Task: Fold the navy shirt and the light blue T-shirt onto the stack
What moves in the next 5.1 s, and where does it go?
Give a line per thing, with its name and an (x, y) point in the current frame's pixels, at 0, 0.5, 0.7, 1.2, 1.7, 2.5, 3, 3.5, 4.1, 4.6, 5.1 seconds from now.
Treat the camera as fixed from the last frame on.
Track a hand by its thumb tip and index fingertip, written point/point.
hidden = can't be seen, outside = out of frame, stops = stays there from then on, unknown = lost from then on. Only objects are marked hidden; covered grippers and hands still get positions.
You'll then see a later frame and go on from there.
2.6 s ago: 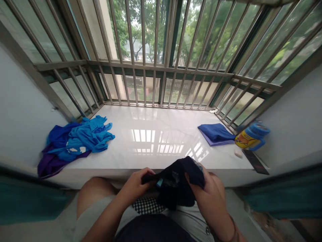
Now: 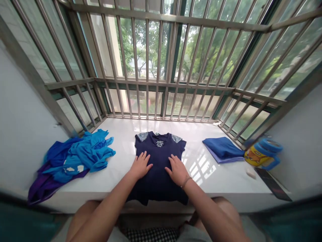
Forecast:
navy shirt with patterned shoulders: (159, 167) (156, 172) (157, 173) (160, 176) (160, 175) (160, 176) (160, 175) (154, 175) (153, 177) (153, 178) (150, 178)
left hand: (151, 163)/(150, 155) (147, 185)/(145, 172) (148, 178)/(147, 173) (170, 152)/(169, 146) unknown
right hand: (167, 167)/(169, 158) (167, 194)/(167, 178) (177, 181)/(174, 175) (177, 151)/(180, 151) (171, 163)/(165, 157) (180, 167)/(177, 162) (183, 166)/(178, 163) (162, 165)/(163, 155) (161, 166)/(163, 156) (162, 166)/(163, 157) (147, 147)/(150, 147)

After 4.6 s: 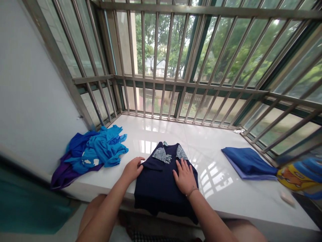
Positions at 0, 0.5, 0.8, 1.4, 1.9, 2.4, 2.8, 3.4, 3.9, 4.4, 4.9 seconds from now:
navy shirt with patterned shoulders: (165, 183) (162, 183) (160, 181) (167, 180) (166, 178) (168, 174) (167, 182) (167, 183) (170, 180) (169, 176) (168, 171)
left hand: (140, 166)/(145, 161) (140, 167)/(146, 163) (139, 166)/(146, 164) (144, 159)/(146, 160) (154, 145)/(151, 144) (153, 138)/(153, 138) (142, 181)/(143, 184) (157, 169)/(157, 159) (160, 154)/(159, 147) (161, 145)/(160, 140) (159, 140)/(160, 136)
right hand: (174, 171)/(176, 161) (159, 148)/(162, 149) (154, 142)/(156, 143) (180, 141)/(180, 142) (176, 148)/(178, 148) (184, 142)/(185, 141) (194, 188)/(187, 185) (179, 173)/(179, 162) (181, 157)/(180, 150) (180, 149)/(180, 143) (180, 144)/(180, 139)

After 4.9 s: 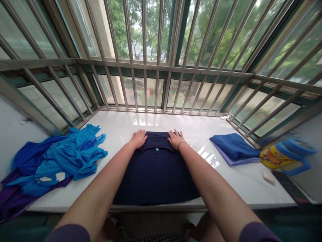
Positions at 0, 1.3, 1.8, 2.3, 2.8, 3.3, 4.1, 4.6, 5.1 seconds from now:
navy shirt with patterned shoulders: (157, 168) (159, 178) (162, 183) (157, 176) (178, 176) (165, 184) (162, 181) (229, 146) (245, 150)
left hand: (145, 136)/(146, 131) (123, 203)/(132, 191) (152, 181)/(153, 169) (137, 165)/(135, 156) (135, 172)/(136, 166) (135, 173)/(136, 167) stops
right hand: (168, 138)/(168, 132) (192, 204)/(180, 192) (174, 174)/(174, 163) (172, 163)/(175, 154) (205, 172)/(213, 173) (181, 176)/(178, 166) (168, 190)/(163, 181) (235, 130)/(235, 131) (260, 136)/(261, 136)

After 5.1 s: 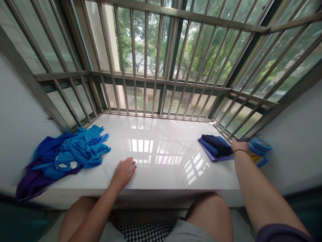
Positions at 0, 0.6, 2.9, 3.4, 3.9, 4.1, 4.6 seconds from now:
light blue T-shirt with chest logos: (84, 148) (84, 148) (145, 181) (127, 143) (154, 153) (155, 180) (146, 176)
left hand: (134, 166)/(135, 163) (126, 164)/(128, 159) unknown
right hand: (232, 136)/(233, 137) (180, 167)/(181, 161) (199, 169)/(202, 170) (145, 195)/(145, 192) (130, 194)/(126, 192) (130, 232)/(135, 225) (159, 163)/(164, 156)

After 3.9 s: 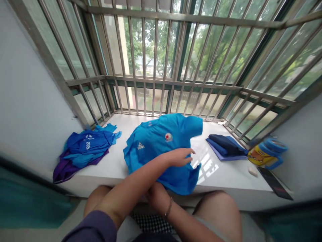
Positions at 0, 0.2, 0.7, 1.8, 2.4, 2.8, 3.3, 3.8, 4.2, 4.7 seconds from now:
light blue T-shirt with chest logos: (164, 149) (164, 175) (156, 170) (161, 177) (160, 174) (165, 162) (163, 162) (159, 164) (163, 165) (158, 163)
left hand: (192, 161)/(195, 155) (158, 153)/(161, 152) (170, 181)/(174, 178) (146, 159)/(147, 154) (143, 149)/(141, 150) (154, 123)/(152, 119) (150, 153)/(148, 146) (149, 154)/(146, 149) (177, 145)/(177, 139) (172, 142)/(176, 140)
right hand: (142, 184)/(139, 183) (143, 217)/(146, 213) (167, 160)/(172, 154) (185, 163)/(187, 162) (186, 159)/(187, 159) (188, 126)/(192, 122) (175, 168)/(178, 159) (188, 148)/(193, 149) (197, 149)/(196, 150) (178, 158)/(176, 156)

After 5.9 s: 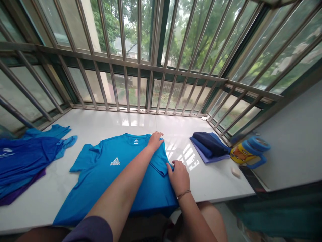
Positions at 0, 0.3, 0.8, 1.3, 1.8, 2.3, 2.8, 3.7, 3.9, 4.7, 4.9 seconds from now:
light blue T-shirt with chest logos: (123, 178) (125, 177) (128, 180) (132, 181) (134, 183) (133, 183) (135, 182) (131, 181) (129, 183) (135, 180) (134, 180)
left hand: (163, 140)/(163, 136) (166, 146)/(166, 144) (148, 145)/(149, 139) (89, 161)/(85, 164) (99, 183)/(103, 173) (103, 178)/(104, 178) (103, 178)/(105, 172) (86, 182)/(96, 177) (90, 178)/(95, 170) (83, 181)/(96, 173) (89, 162)/(97, 160)
right hand: (170, 163)/(172, 163) (174, 162)/(173, 165) (162, 170)/(165, 159) unknown

